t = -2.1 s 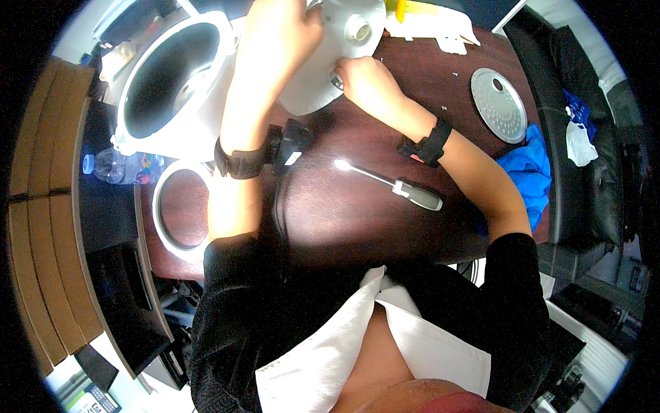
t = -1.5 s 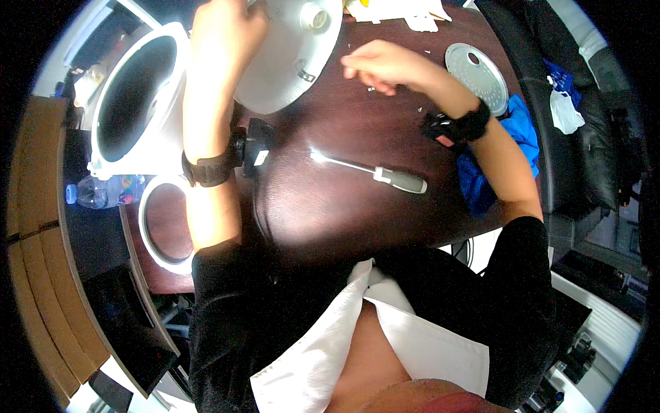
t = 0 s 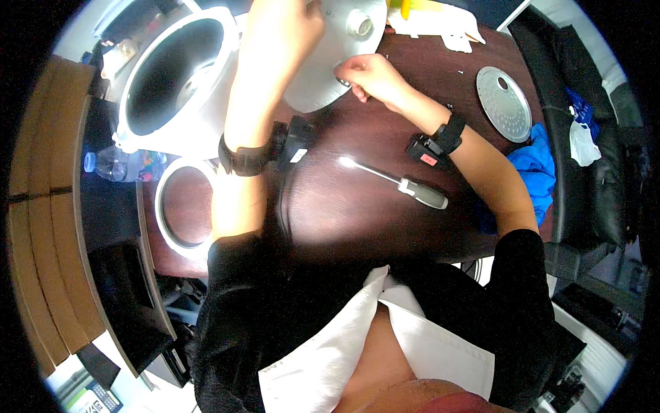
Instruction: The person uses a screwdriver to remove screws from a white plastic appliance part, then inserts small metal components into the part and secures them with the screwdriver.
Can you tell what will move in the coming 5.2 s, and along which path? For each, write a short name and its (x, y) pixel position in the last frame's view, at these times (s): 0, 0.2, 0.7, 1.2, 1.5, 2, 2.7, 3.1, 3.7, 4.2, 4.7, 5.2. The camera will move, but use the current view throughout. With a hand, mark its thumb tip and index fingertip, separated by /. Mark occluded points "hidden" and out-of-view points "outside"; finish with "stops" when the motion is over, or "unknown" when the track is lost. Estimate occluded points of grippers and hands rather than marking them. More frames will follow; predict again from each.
white plastic rice cooker lid: (332, 47) (324, 48) (327, 50) (329, 49) (328, 50) (328, 48) (327, 41) (329, 42) (329, 34) (336, 36) (333, 29) (328, 24)
left hand: outside outside outside outside outside outside (314, 13)/(304, 2) (309, 7)/(297, 1) outside outside outside outside
right hand: (335, 75)/(338, 83) (334, 76)/(336, 84) (357, 86)/(366, 86) (354, 83)/(365, 80) (364, 83)/(366, 80) (366, 87)/(371, 84) (378, 45)/(381, 45) (377, 66)/(380, 67) (360, 76)/(363, 76) (354, 66)/(355, 63) (350, 57)/(347, 64) (347, 50)/(349, 58)

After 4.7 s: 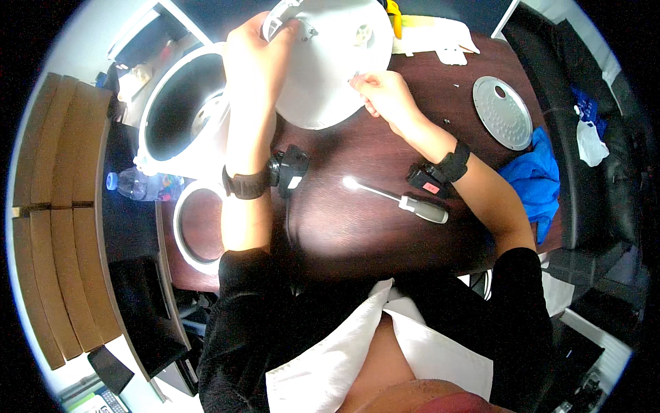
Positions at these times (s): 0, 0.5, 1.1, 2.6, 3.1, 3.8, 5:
white plastic rice cooker lid: (329, 59) (323, 55) (321, 54) (323, 65) (326, 64) (327, 68) (319, 68)
left hand: (296, 23)/(285, 23) (285, 22)/(282, 17) (281, 20)/(281, 21) (296, 31)/(294, 28) (300, 32)/(295, 27) (301, 32)/(296, 27) (295, 31)/(292, 28)
right hand: (350, 82)/(348, 88) (347, 76)/(351, 82) (352, 78)/(354, 74) (341, 89)/(343, 94) (341, 90)/(343, 99) (339, 85)/(337, 96) (339, 88)/(340, 94)

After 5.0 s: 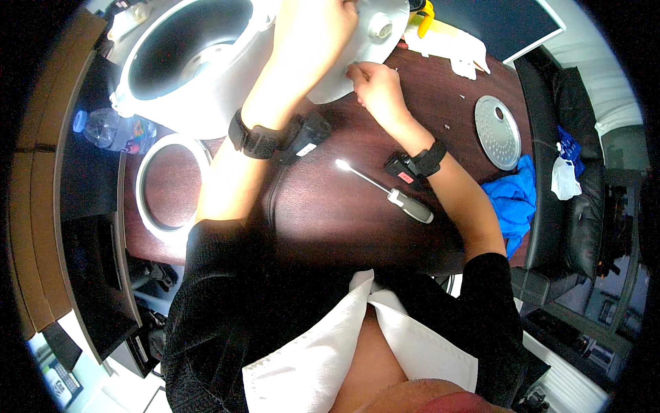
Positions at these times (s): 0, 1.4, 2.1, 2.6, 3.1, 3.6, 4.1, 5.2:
white plastic rice cooker lid: (353, 40) (378, 14) (379, 14) (379, 13) (381, 13) (378, 11) (375, 11) (380, 15)
right hand: (353, 67)/(350, 74) (382, 42)/(387, 44) (387, 37)/(390, 48) (388, 39)/(398, 40) (386, 36)/(388, 45) (383, 37)/(385, 44) (382, 35)/(376, 49) (382, 36)/(379, 51)

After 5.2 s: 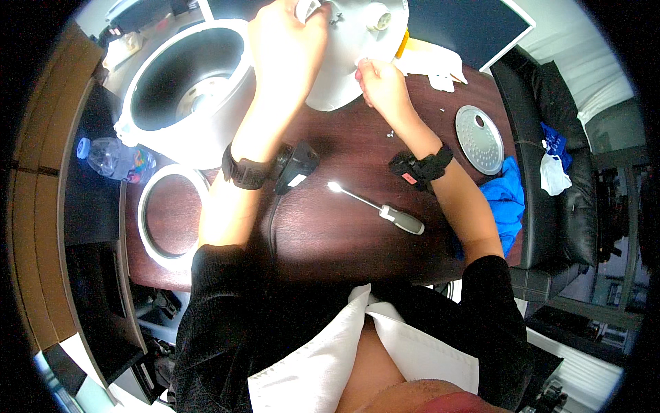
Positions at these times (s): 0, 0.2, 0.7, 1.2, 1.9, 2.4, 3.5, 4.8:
white plastic rice cooker lid: (353, 43) (349, 44) (350, 44) (343, 42) (350, 48) (342, 48) (335, 76) (349, 72)
screwdriver with gray and white handle: (383, 210) (383, 210) (383, 210) (383, 210) (383, 210) (383, 210) (383, 210) (394, 111)
left hand: (316, 3)/outside (312, 3)/outside (316, 3)/(315, 0) (306, 2)/outside (321, 7)/(325, 1) (307, 7)/outside (326, 27)/(318, 17) (335, 44)/(344, 21)
right hand: (358, 61)/(356, 75) (356, 62)/(353, 79) (358, 62)/(365, 70) (355, 61)/(357, 69) (351, 61)/(348, 69) (350, 65)/(356, 70) (389, 220)/(401, 194) (400, 110)/(384, 128)

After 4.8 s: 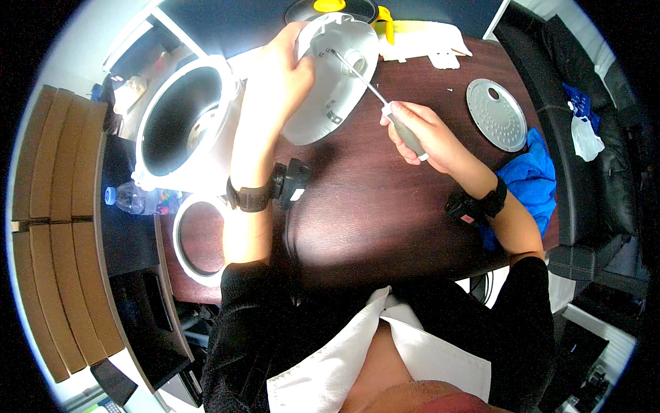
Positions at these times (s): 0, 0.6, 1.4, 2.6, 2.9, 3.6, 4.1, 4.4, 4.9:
screwdriver with gray and white handle: (387, 106) (387, 106) (387, 106) (394, 113) (387, 111) (397, 100) (396, 101) (396, 96) (406, 89)
left hand: (307, 54)/(309, 29) (303, 56)/(310, 28) (304, 54)/(313, 26) (311, 45)/(307, 36) (292, 50)/(295, 38) (290, 50)/(292, 38) (300, 39)/(292, 36) stops

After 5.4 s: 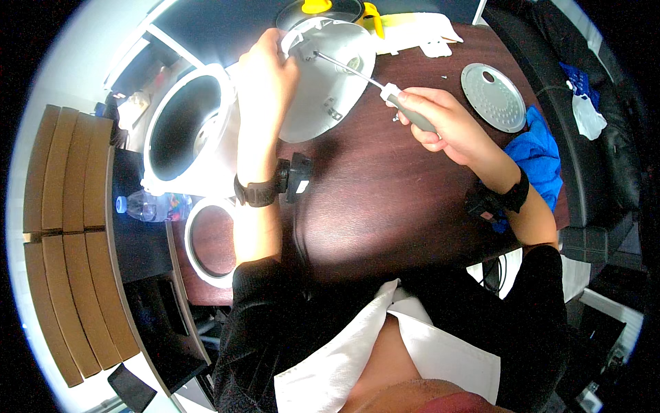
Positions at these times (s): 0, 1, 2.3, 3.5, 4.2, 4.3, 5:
screwdriver with gray and white handle: (386, 91) (375, 102) (386, 97) (376, 90) (370, 105) (369, 105) (376, 92)
left hand: (286, 55)/(282, 40) (279, 62)/(274, 44) (281, 90)/(279, 54) (273, 88)/(272, 56) (273, 89)/(269, 57) (273, 89)/(269, 57) (279, 79)/(273, 61)
right hand: (400, 96)/(400, 113) (389, 108)/(383, 122) (398, 104)/(397, 114) (387, 105)/(392, 93) (386, 107)/(372, 123) (386, 107)/(371, 124) (386, 108)/(389, 90)

